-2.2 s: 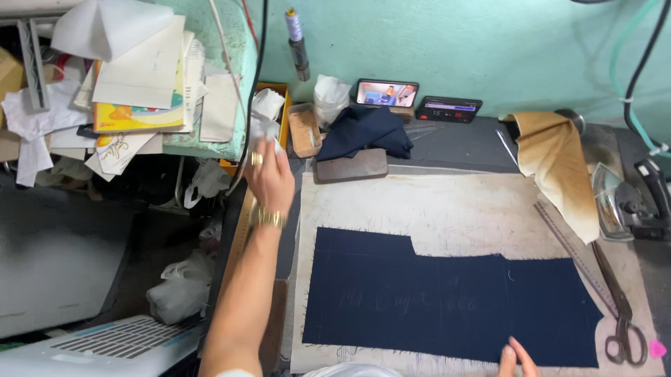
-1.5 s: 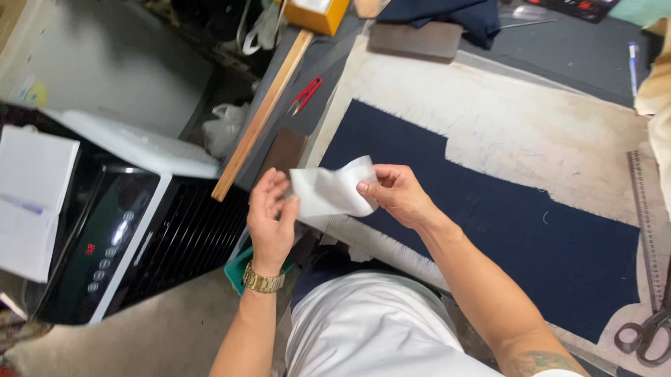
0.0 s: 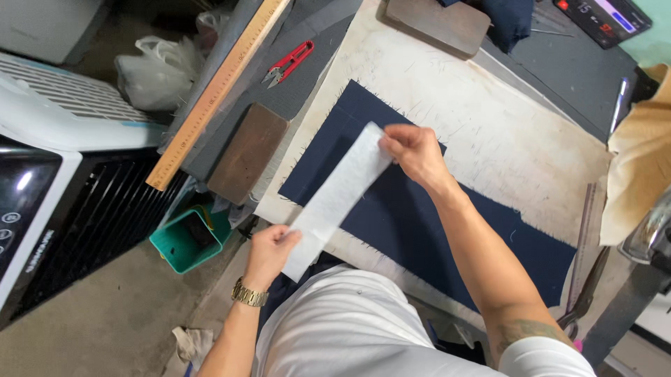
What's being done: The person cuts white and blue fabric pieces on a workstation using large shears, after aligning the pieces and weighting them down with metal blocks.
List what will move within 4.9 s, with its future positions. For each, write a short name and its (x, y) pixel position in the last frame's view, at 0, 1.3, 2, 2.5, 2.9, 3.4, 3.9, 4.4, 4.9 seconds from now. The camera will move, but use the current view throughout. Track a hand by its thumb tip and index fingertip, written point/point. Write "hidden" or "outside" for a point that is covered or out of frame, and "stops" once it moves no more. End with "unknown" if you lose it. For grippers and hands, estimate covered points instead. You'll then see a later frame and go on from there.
white interfacing strip: (335, 199) (319, 171) (321, 164) (320, 161) (326, 153) stops
left hand: (299, 233)/(296, 236) (277, 209)/(276, 218) (273, 206)/(258, 201) (309, 203)/(312, 195) (308, 206)/(312, 197) (297, 211)/(307, 204) stops
right hand: (382, 142)/(380, 137) (335, 134)/(340, 112) (333, 133)/(337, 111) (338, 130)/(341, 109) (353, 127)/(349, 104) (351, 126)/(351, 116) (344, 117)/(347, 101) (349, 146)/(340, 136) (371, 109)/(373, 98)

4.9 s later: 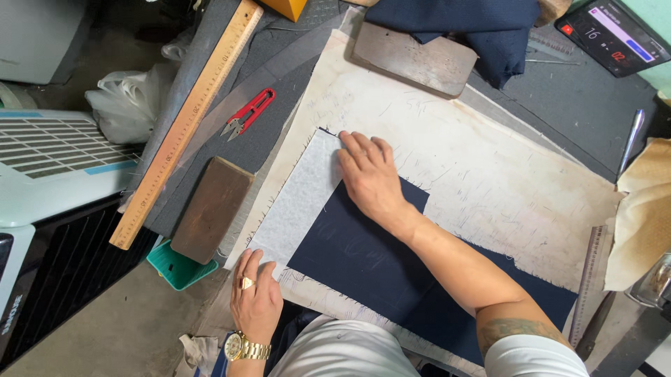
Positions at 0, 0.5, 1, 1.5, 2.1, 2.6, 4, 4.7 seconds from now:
shiny gray metal block: (414, 59) (414, 59) (414, 59) (414, 59) (407, 55) (394, 86) (350, 159) (350, 159)
large tailor's shears: (594, 327) (594, 327) (594, 327) hidden hidden hidden outside (308, 309)
left hand: (265, 273)/(275, 263) (265, 272)/(274, 262) (263, 273)/(273, 263) (265, 274)/(272, 264) (265, 275)/(271, 264) (264, 274)/(267, 265) (264, 287)/(269, 279) (264, 283)/(251, 265)
right hand: (340, 161)/(342, 150) (316, 167)/(311, 146) (342, 175)/(339, 166) (310, 194)/(307, 185) (382, 90)/(390, 73) (385, 123)/(394, 103) (508, 372)/(500, 343) (378, 315)/(393, 313)

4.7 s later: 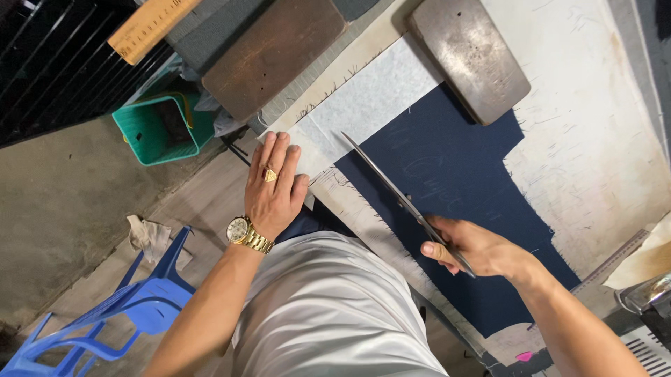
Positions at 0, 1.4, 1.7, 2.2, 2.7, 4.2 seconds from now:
small white interfacing square: hidden (304, 148) (296, 157) (294, 150) (281, 143) hidden
large tailor's shears: (411, 207) (399, 187) (425, 212) (409, 200) (431, 213) (404, 197)
left hand: (306, 173)/(297, 146) (284, 162)/(280, 159) (286, 170)/(276, 165) (290, 153)/(264, 130) (264, 152)/(268, 142) (331, 133)/(335, 149)
right hand: (421, 245)/(429, 249) (414, 236)/(428, 244) (451, 262)/(432, 255) (417, 243)/(416, 249) (423, 249)/(409, 243) (406, 240)/(408, 241)

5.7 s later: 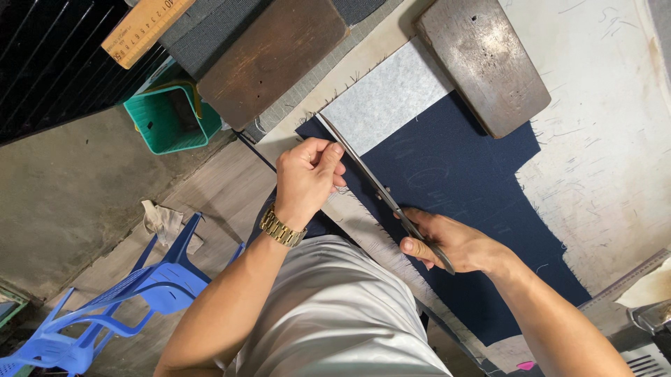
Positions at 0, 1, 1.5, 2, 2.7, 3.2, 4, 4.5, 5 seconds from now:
dark brown metal block: (273, 61) (273, 61) (281, 55) (287, 108) (294, 116) stops
large tailor's shears: (389, 199) (606, 212) (594, 215) stops
translucent white carrier bag: outside outside outside outside outside hidden (574, 307) (519, 285) (462, 209)
clear plastic bag with red lettering: hidden hidden hidden outside outside hidden outside (598, 263) outside
left hand: (338, 146)/(342, 156) (232, 207)/(236, 203) (304, 117)/(278, 57) (236, 50)/(240, 47) outside unknown
right hand: (394, 243)/(403, 246) (557, 241)/(571, 251) (544, 252)/(555, 258) (468, 243)/(486, 243) (454, 271)/(466, 273) (531, 254)/(545, 231) outside (615, 363)/(625, 344) outside

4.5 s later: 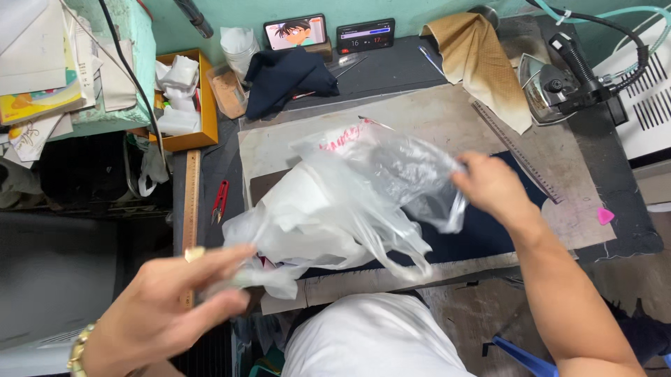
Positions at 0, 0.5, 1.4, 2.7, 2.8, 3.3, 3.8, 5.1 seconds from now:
translucent white carrier bag: (309, 220) (301, 226) (324, 238) stops
clear plastic bag with red lettering: (393, 168) (376, 140) (244, 94) (287, 141) (284, 133) (293, 131) stops
bunch of white fabric scraps: hidden hidden (187, 128) (304, 135) (299, 128) (308, 168) (271, 138) (293, 162)
stack of white fabric pieces: hidden hidden hidden hidden hidden (277, 108) (200, 80) (296, 149)
left hand: (243, 302)/(254, 249) (395, 215)/(394, 204) (149, 114)/(147, 142) (298, 139)/(300, 135) (306, 149)/(309, 146) (265, 146)/(268, 132) (223, 97)/(229, 112) (289, 152)/(298, 136)
right hand: (454, 175)/(458, 164) (443, 140)/(446, 96) (291, 59)/(290, 55) (305, 113)/(305, 85) (302, 100)/(312, 79) (317, 146)/(312, 140) (328, 172)/(327, 154) (308, 139)/(292, 126)

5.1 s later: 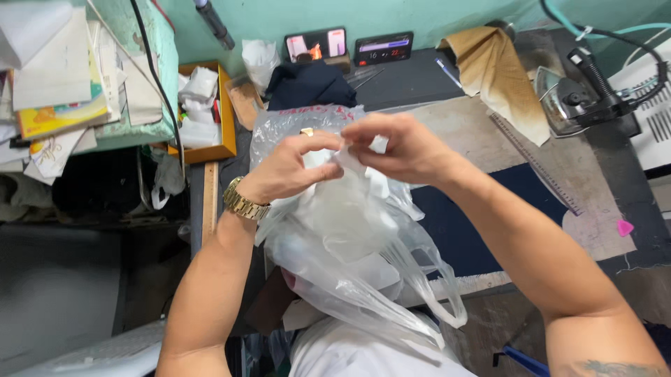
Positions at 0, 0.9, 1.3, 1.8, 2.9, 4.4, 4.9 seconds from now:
bunch of white fabric scraps: (351, 183) (351, 183) (319, 160) (300, 169) stops
stack of white fabric pieces: (344, 162) (312, 90) (257, 163) hidden hidden (448, 186) (512, 202)
rounded white fabric piece: hidden hidden hidden (461, 61) (510, 213) (557, 211) (557, 211)
left hand: (336, 166)/(346, 150) (270, 64)/(254, 73) (236, 118)/(238, 118) (396, 128)/(380, 85) (460, 190)/(452, 192) (422, 172)/(422, 148) (497, 184)/(490, 164)
right hand: (354, 153)/(341, 140) (375, 99)/(365, 104) (359, 157)/(359, 153) outside/(450, 8) (571, 212)/(589, 208) (467, 193)/(462, 180) (535, 206)/(530, 194)

